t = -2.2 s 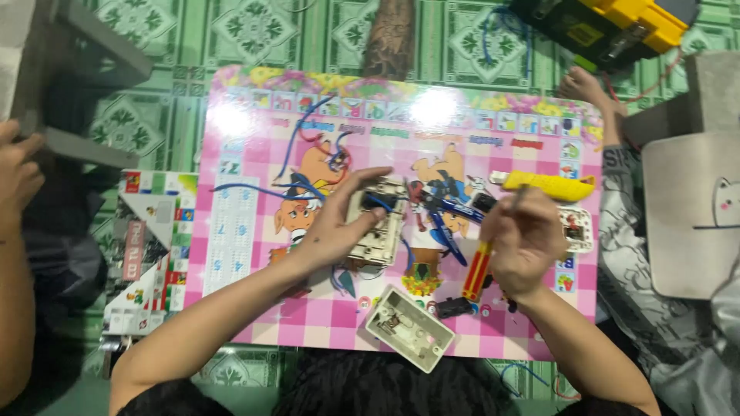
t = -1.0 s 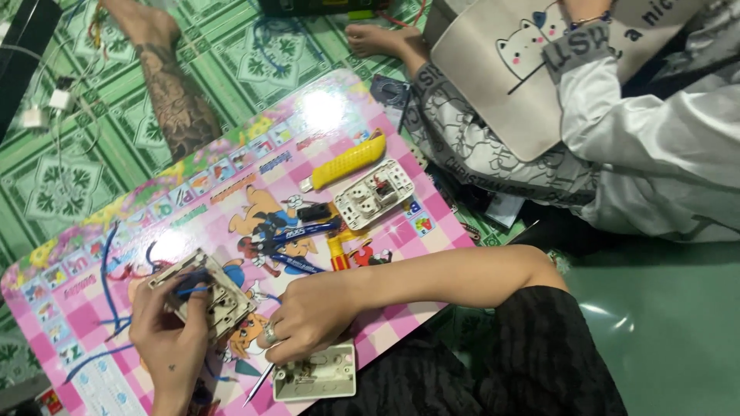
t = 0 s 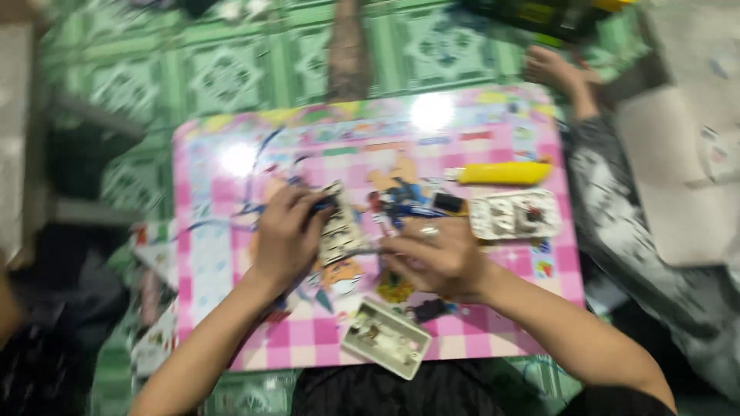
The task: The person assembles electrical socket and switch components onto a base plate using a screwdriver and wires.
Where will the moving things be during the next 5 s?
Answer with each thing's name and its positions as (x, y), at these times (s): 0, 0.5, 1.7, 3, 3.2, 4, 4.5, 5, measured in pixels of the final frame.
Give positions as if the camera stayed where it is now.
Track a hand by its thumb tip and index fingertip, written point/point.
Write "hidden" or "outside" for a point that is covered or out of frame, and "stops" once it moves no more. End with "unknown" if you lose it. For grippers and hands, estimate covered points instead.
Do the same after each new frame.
cream socket base plate: (335, 225) (329, 225) (331, 223) (318, 215) stops
black switch module with blue wires: (323, 203) (318, 205) (326, 208) (350, 253) (350, 252) (357, 247) (360, 245) (366, 245)
slim metal screwdriver: (382, 248) (401, 217) (389, 229) (399, 322) (395, 322) (416, 289) (398, 307) (400, 273)
left hand: (329, 203)/(324, 196) (322, 206)/(318, 203) (322, 208)/(334, 202) (353, 256)/(355, 246) (354, 256)/(357, 245) (354, 247)/(362, 239) (356, 244)/(365, 240) (361, 249)/(366, 239)
right hand: (383, 254)/(378, 246) (408, 223)/(400, 214) (387, 230)/(380, 223) (376, 261)/(376, 260) (377, 271)/(369, 258) (363, 249)/(367, 251) (355, 266)/(357, 264) (365, 258)/(391, 264)

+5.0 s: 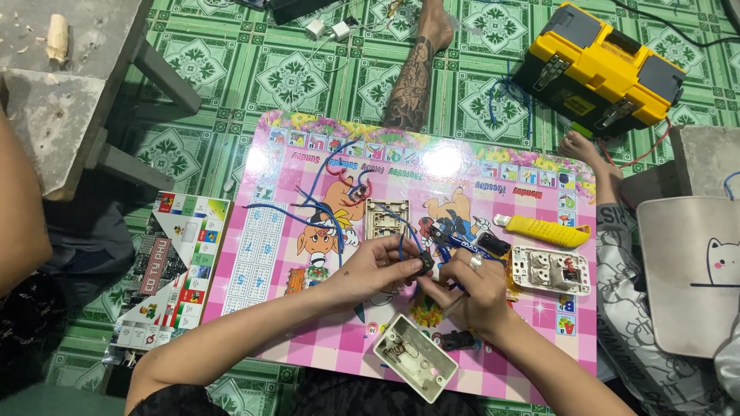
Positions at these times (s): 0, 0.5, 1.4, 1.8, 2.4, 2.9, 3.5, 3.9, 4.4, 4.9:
black switch module with blue wires: (422, 262) (412, 251) (407, 247) (405, 247) (400, 249) stops
slim metal screwdriver: (454, 295) (455, 270) hidden hidden (482, 273) (480, 275) (476, 280) (473, 280) (469, 282) (467, 283)
left hand: (419, 265)/(421, 258) (417, 259)/(417, 243) (416, 257)/(421, 233) (412, 254)/(417, 233) (412, 259)/(415, 237) (412, 263)/(417, 240) (411, 263)/(416, 241) (403, 263)/(416, 245) stops
right hand: (419, 274)/(443, 285) (446, 274)/(455, 274) (438, 277)/(435, 268) (442, 278)/(437, 270) (454, 271)/(452, 261) (458, 273)/(462, 264) (448, 273)/(452, 266) (447, 277)/(451, 267) (443, 281)/(447, 268) (441, 281)/(444, 268)

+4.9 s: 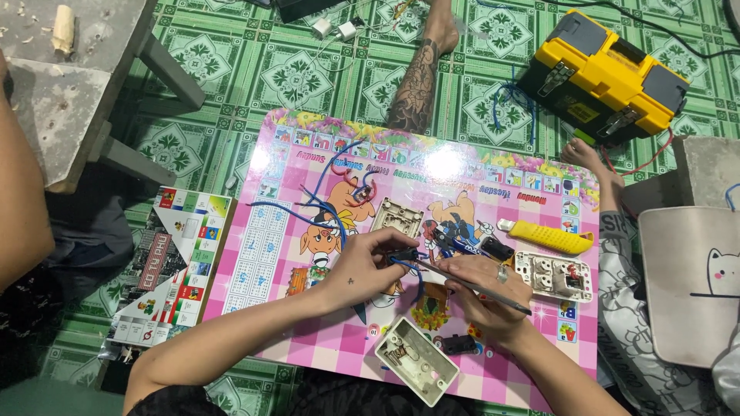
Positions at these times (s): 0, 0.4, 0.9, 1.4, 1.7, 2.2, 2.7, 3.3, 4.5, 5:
black switch module with blue wires: (401, 254) (401, 250) (401, 239) (398, 240) (397, 239) (405, 256) (410, 262) (409, 262) (411, 269) (409, 271)
slim metal screwdriver: (472, 287) (475, 291) (468, 276) (471, 276) (485, 273) (429, 316) (421, 322) (423, 320) (417, 319) (417, 323)
left hand: (404, 266)/(419, 247) (405, 259)/(417, 241) (400, 241)/(414, 231) (402, 243)/(415, 228) (402, 248)/(412, 227) (411, 267)/(418, 244) (415, 272)/(422, 249) (412, 270)/(419, 247) (410, 276)/(420, 256) (409, 279)/(419, 259)
right hand: (445, 284)/(449, 270) (446, 276)/(445, 271) (436, 264)/(436, 258) (444, 266)/(444, 260) (459, 266)/(453, 260) (422, 272)/(416, 268) (426, 275)/(420, 274) (422, 275)/(419, 273) (422, 284)/(428, 286) (415, 296)/(424, 289)

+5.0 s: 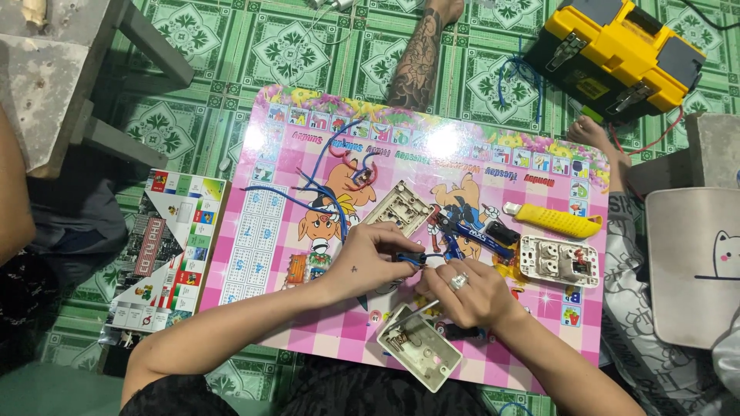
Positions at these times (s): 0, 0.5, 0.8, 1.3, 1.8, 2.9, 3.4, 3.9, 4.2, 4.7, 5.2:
black switch module with blue wires: (412, 258) (393, 213) (394, 209) (400, 200) (400, 201) (455, 226) (455, 223) (440, 233) (424, 233) (434, 226) (443, 229)
slim metal screwdriver: (420, 311) (426, 316) (429, 316) (432, 314) (424, 304) (490, 274) (488, 272) (473, 267) (493, 233) (463, 274) (473, 287)
left hand: (411, 266)/(422, 245) (397, 220)/(406, 200) (404, 216)/(412, 199) (409, 212)/(421, 198) (404, 213)/(414, 200) (449, 225)/(448, 222) (450, 226)/(447, 223) (428, 237)/(431, 239) (405, 220)/(409, 218) (423, 221)/(423, 226) (444, 228)/(441, 217)
right hand: (418, 284)/(427, 276) (437, 272)/(437, 279) (437, 271)/(437, 277) (442, 273)/(438, 277) (441, 274)/(434, 266) (464, 241)/(473, 229) (465, 237)/(471, 228) (464, 242)/(473, 229) (467, 244)/(471, 233) (463, 262)/(456, 248) (456, 245)/(455, 243)

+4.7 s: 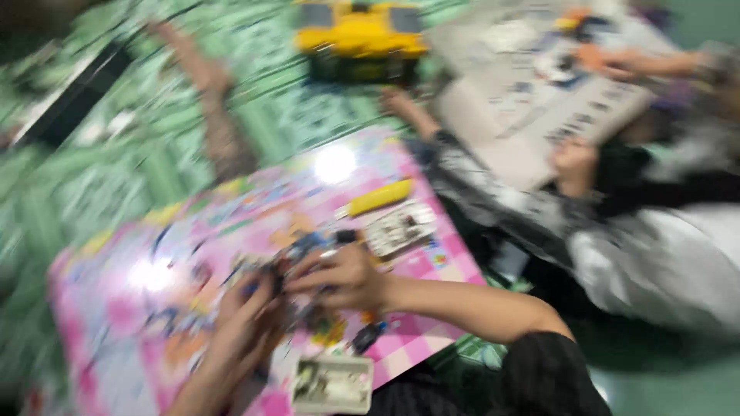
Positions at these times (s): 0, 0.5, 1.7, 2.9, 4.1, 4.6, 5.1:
black switch module with blue wires: (273, 278) (273, 279) (238, 256) (238, 280) (240, 274) (241, 268) (231, 266)
slim metal screwdriver: (310, 304) (318, 312) (303, 288) (263, 271) (263, 278) (260, 280) (257, 247)
left hand: (271, 277)/(279, 278) (275, 277)/(275, 266) (236, 265)/(237, 251) (235, 287)/(244, 269) (235, 286)/(231, 271) (230, 282)/(234, 270) (219, 269)/(216, 251)
right hand: (305, 294)/(289, 288) (288, 286)/(279, 288) (291, 273)/(288, 270) (250, 262)/(238, 266) (260, 272)/(248, 274) (258, 270)/(243, 271) (243, 268)/(235, 266)

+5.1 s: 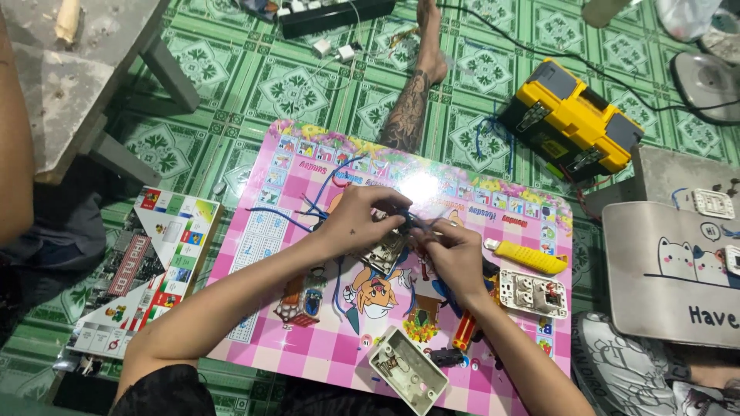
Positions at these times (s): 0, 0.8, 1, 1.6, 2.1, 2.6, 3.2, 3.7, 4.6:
cream socket base plate: (385, 250) (385, 250) (385, 250) (385, 250) (385, 250) (386, 255) (399, 226) (405, 212) (421, 251)
black switch module with blue wires: (409, 223) (410, 223) (409, 223) (415, 226) (418, 227) (428, 230) (434, 225) stops
slim metal screwdriver: (436, 224) (464, 219) (468, 218) (468, 220) (458, 224) (462, 225) (469, 220) (478, 221) (474, 224)
left hand: (403, 219)/(412, 205) (407, 225)/(417, 201) (406, 225)/(416, 202) (414, 225)/(419, 203) (416, 235)/(422, 205) (418, 236)/(425, 204) (392, 257)/(389, 199) (400, 237)/(404, 185) (426, 273)/(438, 229)
right hand: (411, 230)/(409, 224) (429, 231)/(429, 237) (433, 232)/(431, 236) (428, 236)/(427, 229) (436, 231)/(425, 227) (442, 233)/(426, 228) (447, 234)/(440, 227) (447, 233)/(442, 223) (437, 236)/(436, 226)

